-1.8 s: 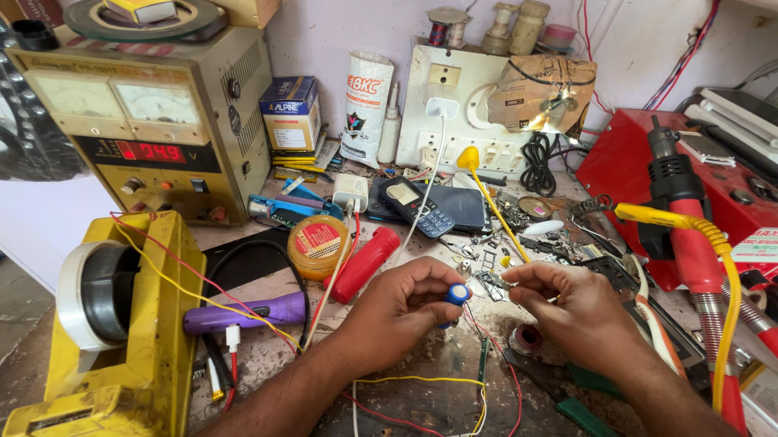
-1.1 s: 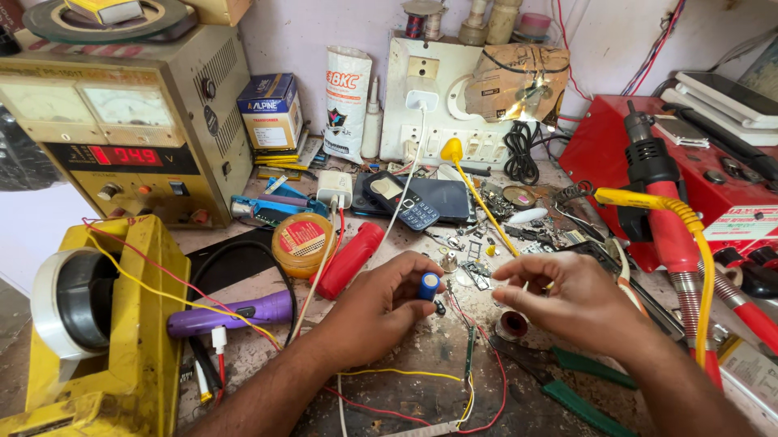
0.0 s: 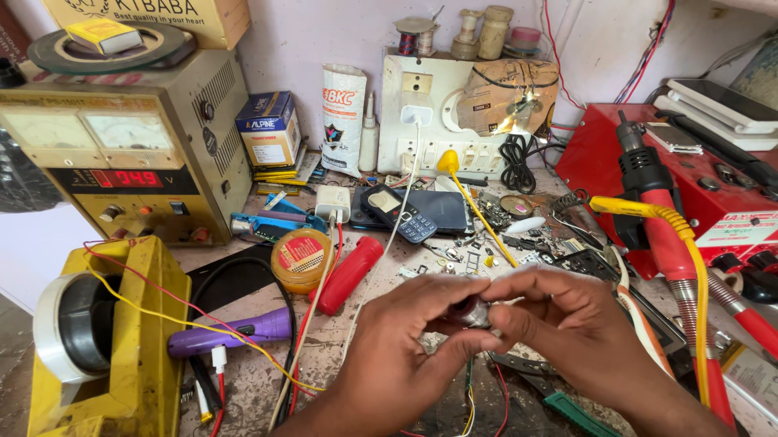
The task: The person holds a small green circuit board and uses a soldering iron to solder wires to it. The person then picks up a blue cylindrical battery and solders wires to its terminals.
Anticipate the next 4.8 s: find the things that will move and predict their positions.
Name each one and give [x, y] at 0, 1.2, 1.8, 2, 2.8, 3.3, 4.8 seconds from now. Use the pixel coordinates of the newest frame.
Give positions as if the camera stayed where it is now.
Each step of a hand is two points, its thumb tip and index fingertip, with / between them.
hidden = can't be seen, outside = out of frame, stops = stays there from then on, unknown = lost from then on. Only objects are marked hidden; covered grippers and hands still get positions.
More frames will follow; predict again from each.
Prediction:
small solder wire spool: [469, 312] [448, 339] hidden hidden [422, 317] [381, 275] [374, 280]
small round flux tin: hidden [505, 294] [491, 294] [489, 297] [495, 297] [499, 325] [499, 325]
yellow soldering iron: [615, 206] [615, 206] [615, 206] [615, 206] [615, 206] [615, 206] [579, 238]
left hand: [485, 338]/[486, 280] [471, 332]/[466, 324] [443, 325]/[446, 316] [435, 338]/[446, 319] [448, 315]/[448, 309] [410, 279]/[404, 277] [407, 289]/[401, 287]
right hand: [501, 319]/[487, 300] [509, 327]/[494, 262] [498, 333]/[488, 266] [500, 336]/[481, 267] [500, 337]/[484, 267] [588, 224]/[611, 217] [629, 201]/[630, 210]

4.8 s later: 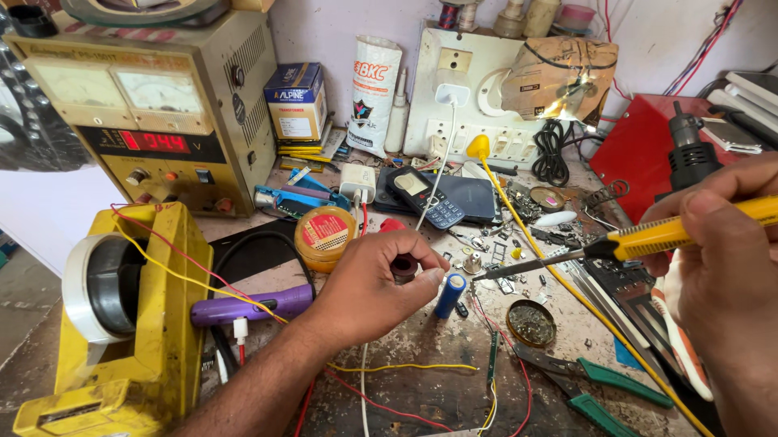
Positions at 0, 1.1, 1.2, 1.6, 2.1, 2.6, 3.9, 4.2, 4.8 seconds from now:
yellow soldering iron: [644, 240] [606, 248] [607, 247] [607, 251] [604, 253] [608, 254] [600, 253] stops
left hand: [440, 279]/[433, 277] [436, 280]/[433, 277] [435, 280]/[433, 277] [427, 266]/[427, 264] [462, 315]/[453, 277] [461, 316]/[438, 287] stops
right hand: [704, 203]/[703, 213] [640, 211]/[649, 217] [639, 213]/[649, 219] [634, 217]/[645, 225] [634, 218]/[645, 223] [644, 217]/[656, 213] [626, 220]/[642, 221] [626, 220]/[642, 221] [632, 217]/[645, 218]

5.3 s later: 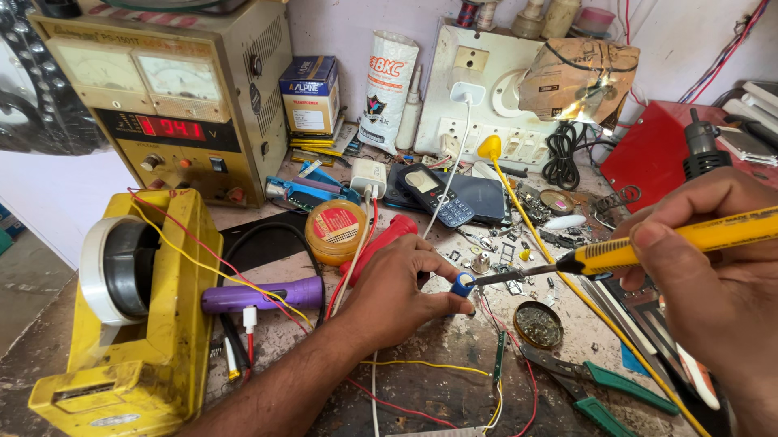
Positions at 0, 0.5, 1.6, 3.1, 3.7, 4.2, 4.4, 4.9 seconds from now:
yellow soldering iron: [614, 255] [618, 257] [614, 255] [615, 257] [619, 260] [621, 261] [667, 251] [631, 266]
right hand: [645, 220]/[658, 224] [652, 227]/[665, 228] [648, 225]/[663, 226] [651, 226]/[663, 227] [660, 227]/[677, 229] [672, 239]/[683, 243] [721, 225]/[717, 244] [636, 240]/[646, 245]

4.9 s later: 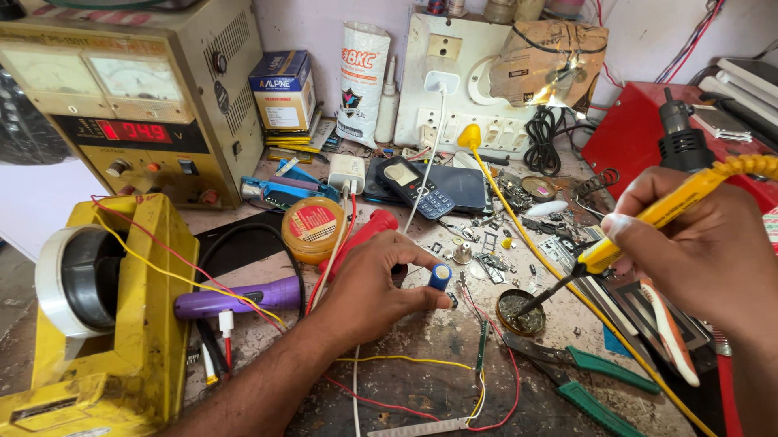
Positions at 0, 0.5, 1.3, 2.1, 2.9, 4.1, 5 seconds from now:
small solder wire spool: [399, 274] [380, 244] [393, 259] [393, 261] [394, 263] [403, 269] [404, 269]
yellow soldering iron: [608, 249] [621, 242] [607, 234] [594, 241] [597, 241] [594, 247] [600, 243]
left hand: [446, 307]/[431, 270] [425, 257]/[406, 233] [424, 267]/[411, 271] [426, 269]/[412, 269] [431, 292]/[401, 265] [440, 291]/[410, 277] [439, 292]/[410, 278]
right hand: [612, 222]/[622, 227] [638, 211]/[642, 221] [651, 205]/[660, 214] [631, 212]/[639, 209] [632, 213]/[639, 213] [632, 219]/[642, 216] [637, 211]/[646, 212]

